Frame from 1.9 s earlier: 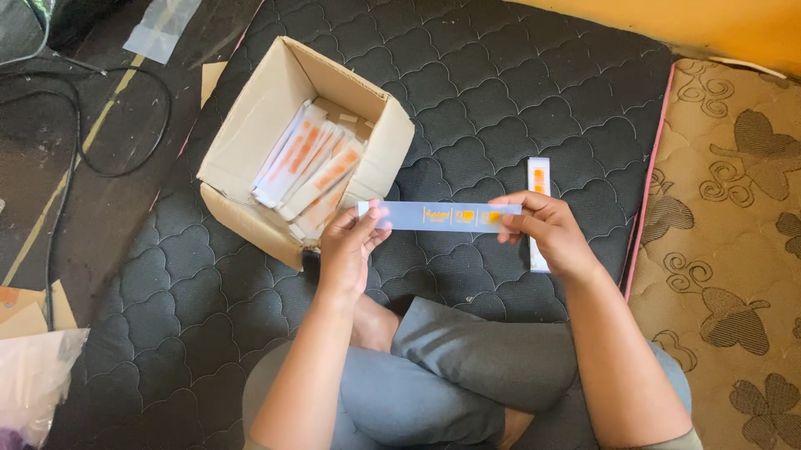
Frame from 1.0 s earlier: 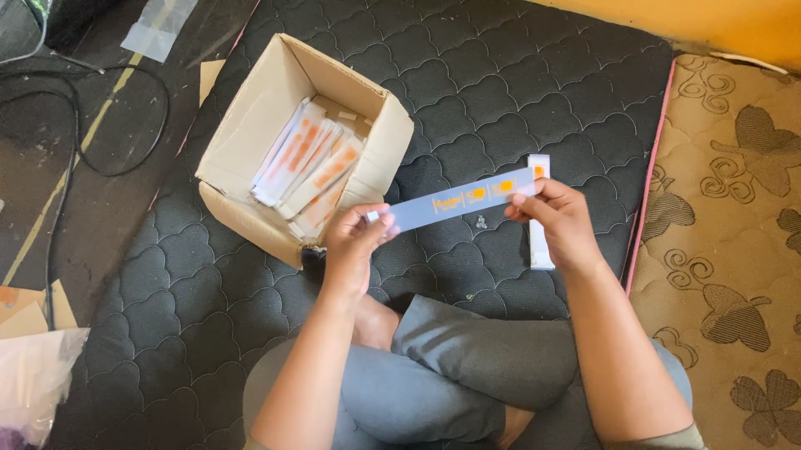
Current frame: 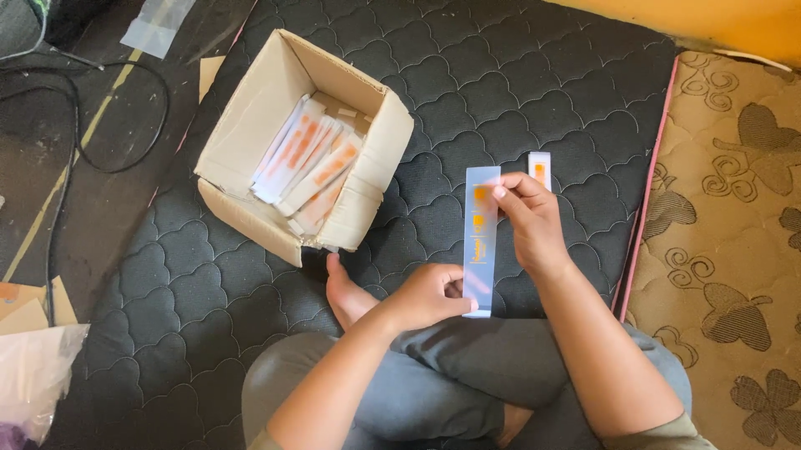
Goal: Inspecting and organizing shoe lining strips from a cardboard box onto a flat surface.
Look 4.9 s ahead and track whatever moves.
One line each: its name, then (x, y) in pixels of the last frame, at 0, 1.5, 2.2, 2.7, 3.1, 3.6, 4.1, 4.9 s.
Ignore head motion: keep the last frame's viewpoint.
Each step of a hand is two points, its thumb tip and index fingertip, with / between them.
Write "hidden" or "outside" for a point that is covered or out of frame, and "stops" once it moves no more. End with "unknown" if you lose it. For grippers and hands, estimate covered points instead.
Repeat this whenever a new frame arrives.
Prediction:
translucent lining strip with orange print: (479, 241) (466, 233) (478, 258) (477, 261) (478, 260) (455, 252) (448, 257) (479, 261)
left hand: (473, 307)/(470, 299) (462, 295)/(457, 293) (467, 321)/(458, 315) (468, 325)/(463, 315) (477, 328)/(478, 312) (452, 241)/(470, 250) (454, 237)/(464, 252) (493, 304)/(493, 292)
right hand: (495, 187)/(490, 186) (467, 236)/(469, 209) (492, 193)/(491, 193) (494, 193)/(491, 192) (494, 193)/(491, 192) (466, 215)/(465, 211) (453, 225)/(451, 225) (494, 191)/(494, 192)

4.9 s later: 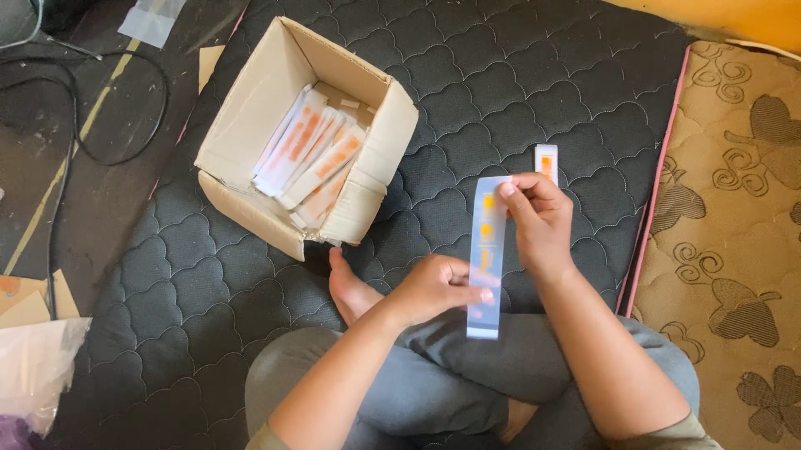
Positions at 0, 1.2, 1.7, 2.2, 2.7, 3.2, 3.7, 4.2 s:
translucent lining strip with orange print: (486, 256) (494, 248) (496, 198) (466, 199) stops
left hand: (499, 299)/(499, 287) (491, 326)/(488, 319) (433, 246)/(434, 250) (393, 205)/(393, 206) (395, 206)/(394, 202) (383, 208)/(384, 203) (400, 212)/(395, 199) (397, 210)/(392, 200)
right hand: (502, 185)/(501, 185) (517, 177)/(515, 179) (572, 167)/(571, 169) (539, 210)/(545, 211) (536, 204)/(543, 188) (544, 194)/(548, 191) (556, 197)/(544, 191) (580, 181)/(543, 159)

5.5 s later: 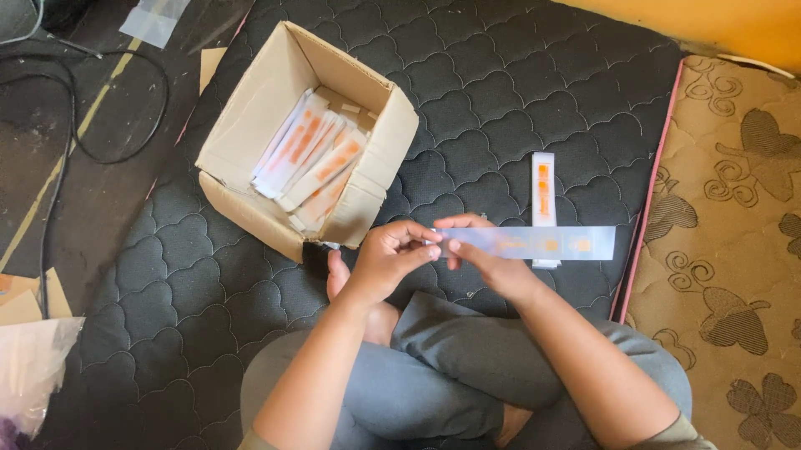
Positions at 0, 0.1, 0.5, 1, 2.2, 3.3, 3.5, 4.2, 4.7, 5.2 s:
translucent lining strip with orange print: (521, 243) (518, 243) (506, 235) (457, 226) (416, 204) (390, 244) (406, 237) (443, 205) stops
left hand: (439, 253)/(438, 234) (439, 254)/(439, 237) (431, 246)/(431, 230) (377, 225)/(381, 203) (350, 208)/(346, 171) (452, 227)/(455, 229) (437, 220)/(452, 224) (380, 203)/(379, 189) stops
right hand: (451, 245)/(439, 226) (448, 244)/(437, 228) (457, 234)/(446, 219) (470, 224)/(457, 210) (493, 202)/(485, 187) (464, 236)/(453, 222) (481, 223)/(469, 210) (515, 200)/(506, 186) (495, 215)/(493, 193) (502, 204)/(502, 200)

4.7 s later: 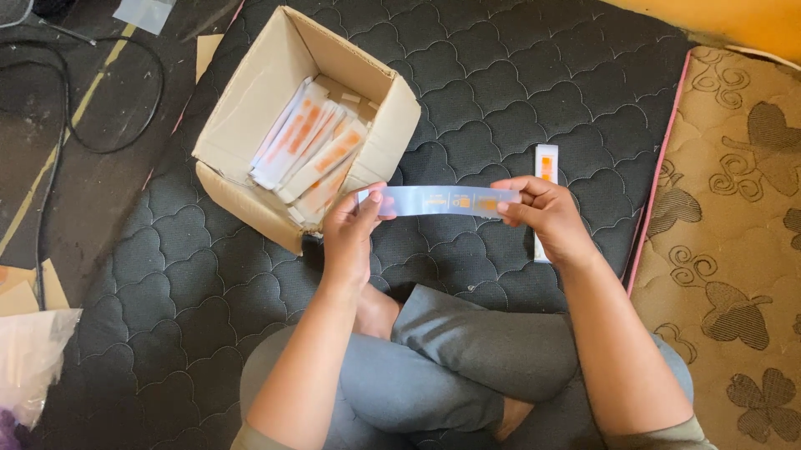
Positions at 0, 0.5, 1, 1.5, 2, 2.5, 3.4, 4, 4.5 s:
translucent lining strip with orange print: (439, 200) (445, 198) (504, 213) (499, 243) (482, 210) (459, 211) (490, 254) (500, 250) (484, 265)
left hand: (378, 195)/(377, 181) (381, 196)/(379, 185) (449, 261)/(454, 256) (484, 312)/(484, 309) (467, 281)/(468, 275) (454, 272)/(454, 274) (480, 315)/(477, 313) (491, 310)/(497, 294) (472, 260)/(493, 255)
right hand: (498, 209)/(497, 186) (505, 198)/(505, 194) (545, 167)/(547, 168) (501, 187)/(501, 185) (479, 246)/(467, 212) (464, 272)/(451, 241) (495, 194)/(495, 202) (514, 180)/(506, 185) (487, 196)/(480, 196)

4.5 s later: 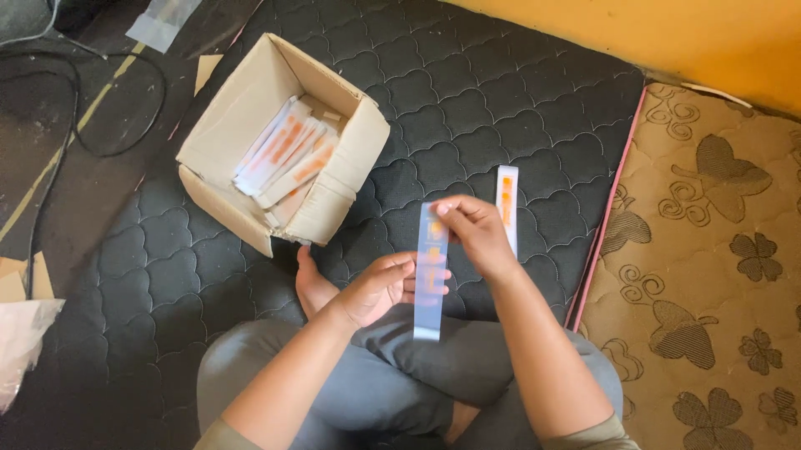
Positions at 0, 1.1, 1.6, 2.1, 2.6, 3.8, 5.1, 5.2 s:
translucent lining strip with orange print: (431, 269) (409, 263) (428, 255) (445, 241) (449, 236) (457, 225) (506, 216) (504, 218)
left hand: (415, 262)/(441, 260) (424, 255)/(425, 264) (438, 277)/(437, 283) (442, 300)/(441, 299) (445, 302)/(443, 303) (432, 283)/(437, 288) (486, 267)/(481, 258) (487, 267)/(482, 260)
right hand: (437, 207)/(432, 206) (414, 228)/(413, 231) (432, 209)/(428, 212) (461, 191)/(456, 194) (467, 187)/(464, 191) (481, 181)/(475, 187) (525, 179)/(525, 172) (521, 181)/(522, 175)

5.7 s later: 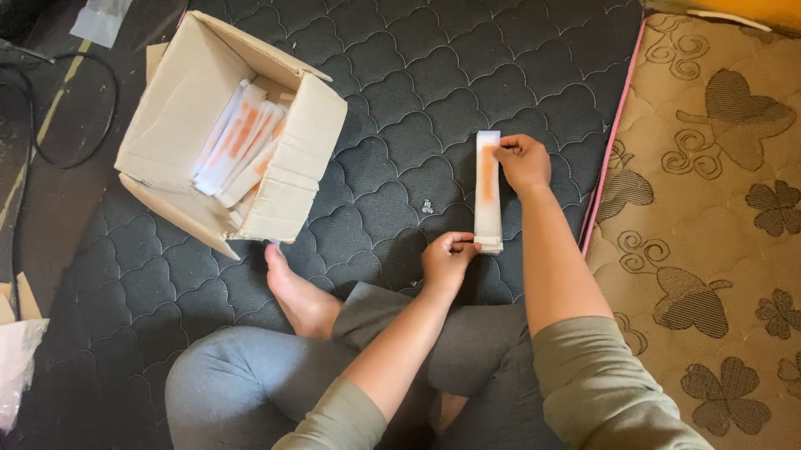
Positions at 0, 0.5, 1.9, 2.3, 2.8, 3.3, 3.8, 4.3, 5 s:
translucent lining strip with orange print: (250, 171) (250, 171) (250, 171) (250, 171) (250, 171) (250, 171) (266, 161) (262, 159) (173, 112)
left hand: (480, 246)/(471, 237) (508, 245)/(463, 216) (493, 255)/(467, 211) (451, 263)/(429, 217) (209, 163)/(190, 145) (253, 165)/(254, 155) (263, 175)/(263, 167) (256, 179)/(259, 170) (204, 125)/(209, 120)
right hand: (498, 152)/(500, 146) (475, 151)/(506, 127) (473, 160)/(491, 133) (455, 145)/(472, 99) (316, 218)/(300, 177) (279, 133)/(273, 126) (317, 141)/(312, 137) (312, 135)/(303, 133) (229, 69)/(226, 40)

